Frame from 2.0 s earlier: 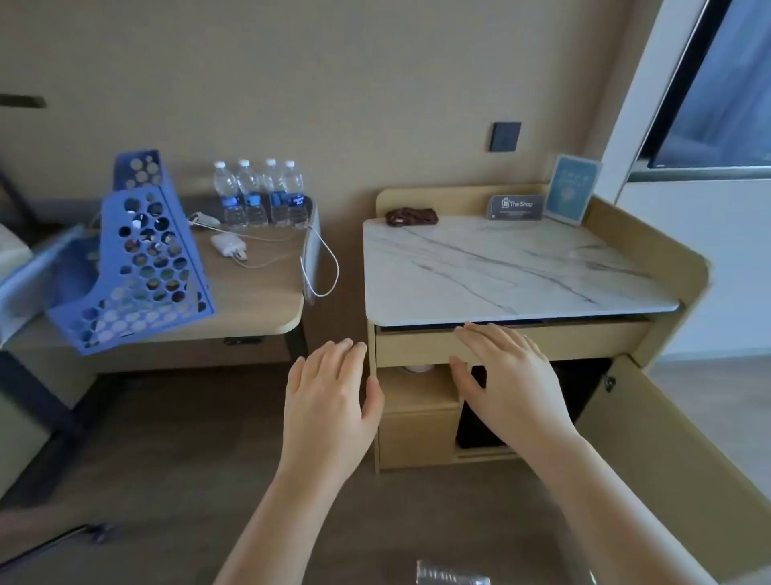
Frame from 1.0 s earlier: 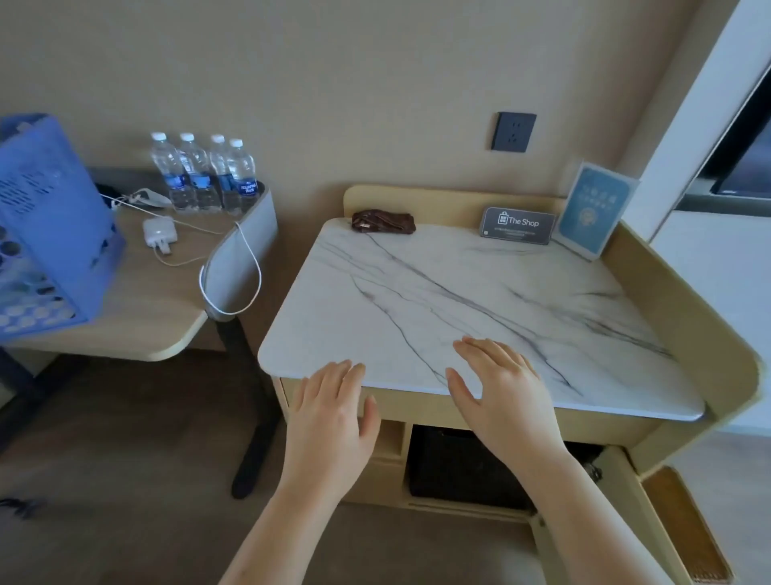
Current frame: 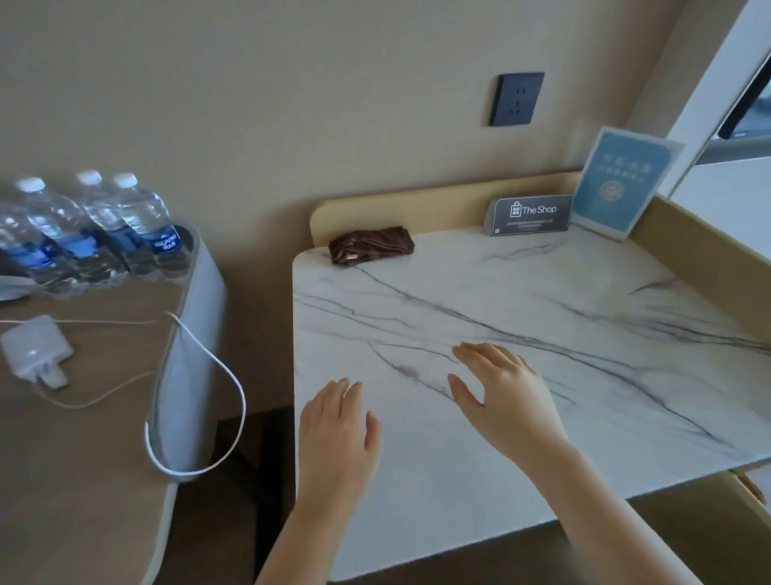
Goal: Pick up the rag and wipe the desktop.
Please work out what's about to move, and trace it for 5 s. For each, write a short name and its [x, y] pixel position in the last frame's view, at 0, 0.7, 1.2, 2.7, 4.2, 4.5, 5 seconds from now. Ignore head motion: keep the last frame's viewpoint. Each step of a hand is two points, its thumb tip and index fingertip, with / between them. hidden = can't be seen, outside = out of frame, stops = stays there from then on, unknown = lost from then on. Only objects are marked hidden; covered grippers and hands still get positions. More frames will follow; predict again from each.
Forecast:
brown folded rag: [371, 246] [371, 246] [371, 246] [446, 375] [479, 488] [517, 554] outside
left hand: [363, 428]/[356, 397] [376, 343]/[359, 324] [379, 339]/[363, 326] [388, 406]/[382, 388] [410, 451]/[408, 421] [427, 503]/[425, 468] outside
right hand: [455, 378]/[458, 351] [423, 281]/[421, 264] [373, 253]/[373, 234] [454, 410]/[467, 373] [454, 455]/[453, 412] [488, 498]/[497, 452] outside

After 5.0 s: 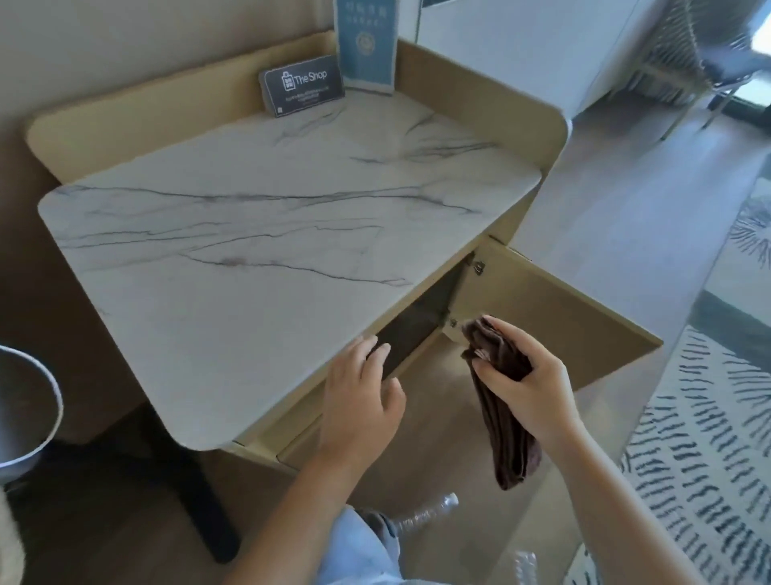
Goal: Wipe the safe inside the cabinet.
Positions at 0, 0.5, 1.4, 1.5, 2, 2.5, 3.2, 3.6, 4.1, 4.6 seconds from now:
brown folded rag: [502, 408] [736, 583] [587, 327] [586, 309] [597, 285] [546, 299] [459, 330] [437, 322] [451, 299] [445, 302]
left hand: [390, 379]/[384, 348] [526, 485]/[519, 445] [465, 346]/[450, 323] [465, 348]/[451, 325] [510, 342]/[489, 325] [467, 358]/[449, 341] [413, 357]/[399, 346] [405, 340]/[393, 330] [412, 323]/[402, 312] [415, 324]/[403, 311]
right hand: [473, 366]/[480, 319] [682, 500]/[728, 463] [554, 301]/[566, 260] [552, 287]/[556, 249] [559, 275]/[560, 240] [519, 286]/[517, 255] [445, 320]/[447, 301] [429, 318]/[434, 302] [446, 292]/[458, 285] [445, 299]/[444, 286]

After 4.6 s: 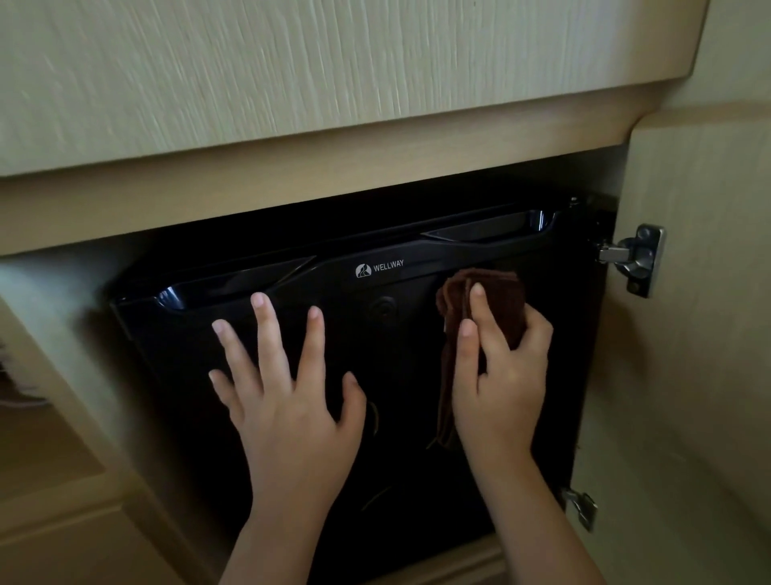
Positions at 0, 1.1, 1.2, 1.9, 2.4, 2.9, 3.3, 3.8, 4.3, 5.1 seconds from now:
brown folded rag: [470, 338] [525, 328] [507, 331] [417, 362] [406, 361] [410, 358] [386, 370] [325, 389] [222, 419] [308, 397]
left hand: [345, 376]/[311, 315] [335, 381]/[302, 321] [336, 380]/[302, 318] [280, 389]/[231, 327] [247, 424]/[163, 346] [239, 419]/[160, 345] [198, 441]/[121, 356] [108, 445]/[59, 364] [99, 455]/[4, 384] [101, 450]/[51, 376]
right hand: [465, 320]/[476, 284] [547, 271]/[579, 247] [521, 279]/[551, 251] [398, 347]/[417, 308] [401, 320]/[422, 281] [405, 320]/[425, 282] [378, 328]/[397, 290] [321, 342]/[344, 303] [215, 381]/[233, 335] [298, 357]/[317, 314]

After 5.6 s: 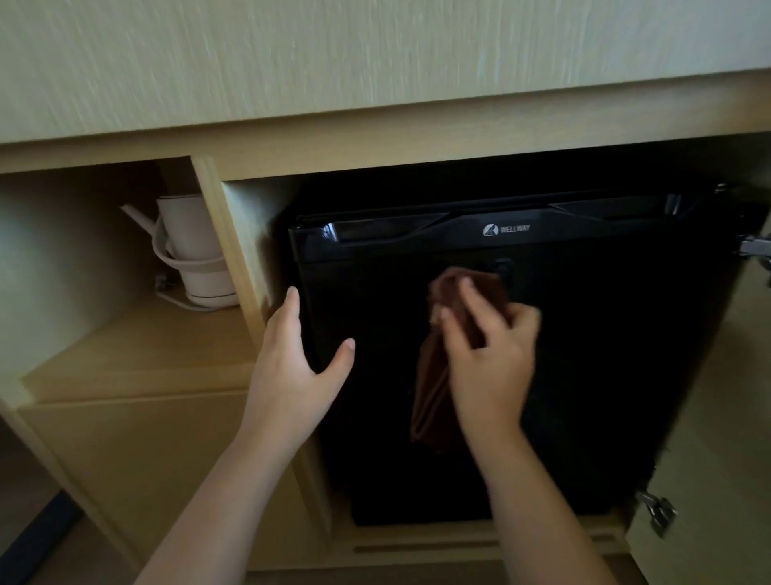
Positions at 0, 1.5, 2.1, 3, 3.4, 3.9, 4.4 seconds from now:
brown folded rag: [448, 344] [579, 430] [586, 433] [577, 370] [561, 434] [539, 445] [516, 394]
left hand: [353, 337]/[292, 273] [423, 337]/[316, 274] [401, 347]/[301, 280] [393, 378]/[299, 303] [397, 398]/[310, 326] stops
right hand: [443, 313]/[466, 276] [636, 384]/[656, 379] [641, 387]/[658, 383] [613, 319]/[643, 304] [600, 391]/[625, 382] [530, 428]/[549, 399] [507, 374]/[527, 350]

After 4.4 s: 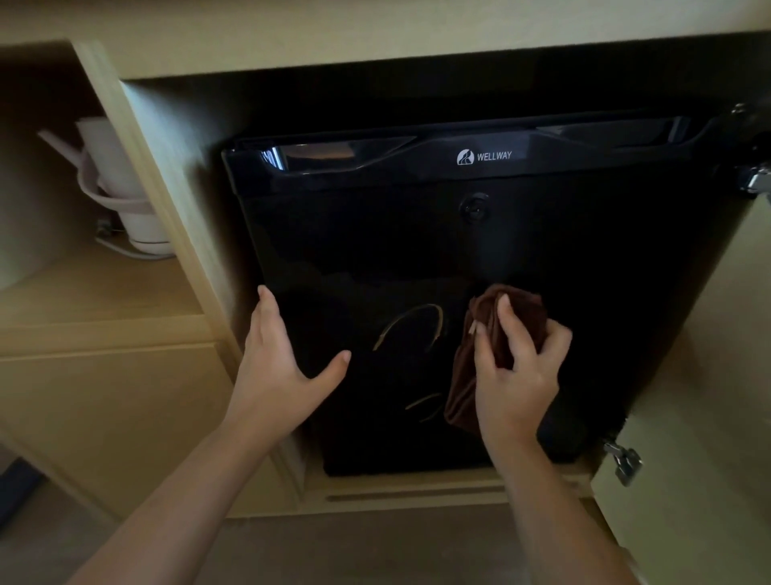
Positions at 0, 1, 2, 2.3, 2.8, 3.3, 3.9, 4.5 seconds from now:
brown folded rag: [488, 347] [448, 327] [356, 375] [334, 297] [272, 274] [255, 253] [331, 300] [337, 365]
left hand: [352, 355]/[261, 274] [325, 355]/[259, 273] [298, 325]/[263, 271] [279, 312]/[265, 270] [179, 302]/[176, 263] [196, 309]/[181, 261] [282, 375]/[258, 319] [294, 383]/[270, 339]
right hand: [480, 327]/[502, 300] [454, 295]/[477, 268] [348, 366]/[354, 327] [330, 267]/[345, 226] [265, 247]/[273, 206] [246, 226]/[251, 182] [315, 277]/[321, 242] [323, 344]/[330, 314]

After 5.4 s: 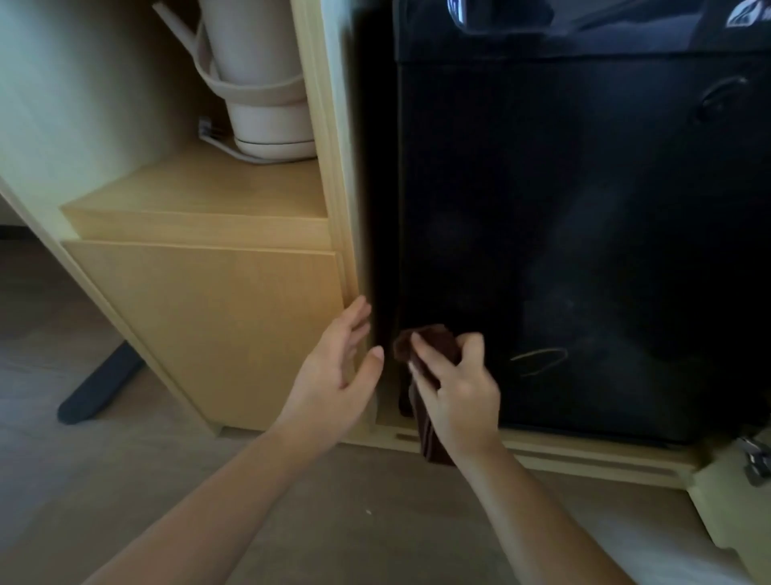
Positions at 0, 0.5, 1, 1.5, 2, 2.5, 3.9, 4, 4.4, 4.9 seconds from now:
brown folded rag: [425, 380] [468, 366] [546, 345] [654, 346] [616, 389] [587, 397] [631, 452] [625, 455] [616, 460] [605, 416]
left hand: [385, 349]/[369, 294] [436, 350]/[400, 280] [452, 348]/[396, 273] [453, 351]/[401, 278] [484, 352]/[402, 279] [496, 353]/[405, 285] [478, 354]/[401, 286] stops
right hand: [409, 367]/[414, 336] [455, 348]/[458, 318] [536, 326]/[550, 292] [651, 321]/[682, 293] [609, 364]/[639, 331] [591, 367]/[615, 339] [688, 427]/[713, 423] [683, 431]/[706, 429] [668, 434]/[678, 436] [657, 382]/[680, 376]

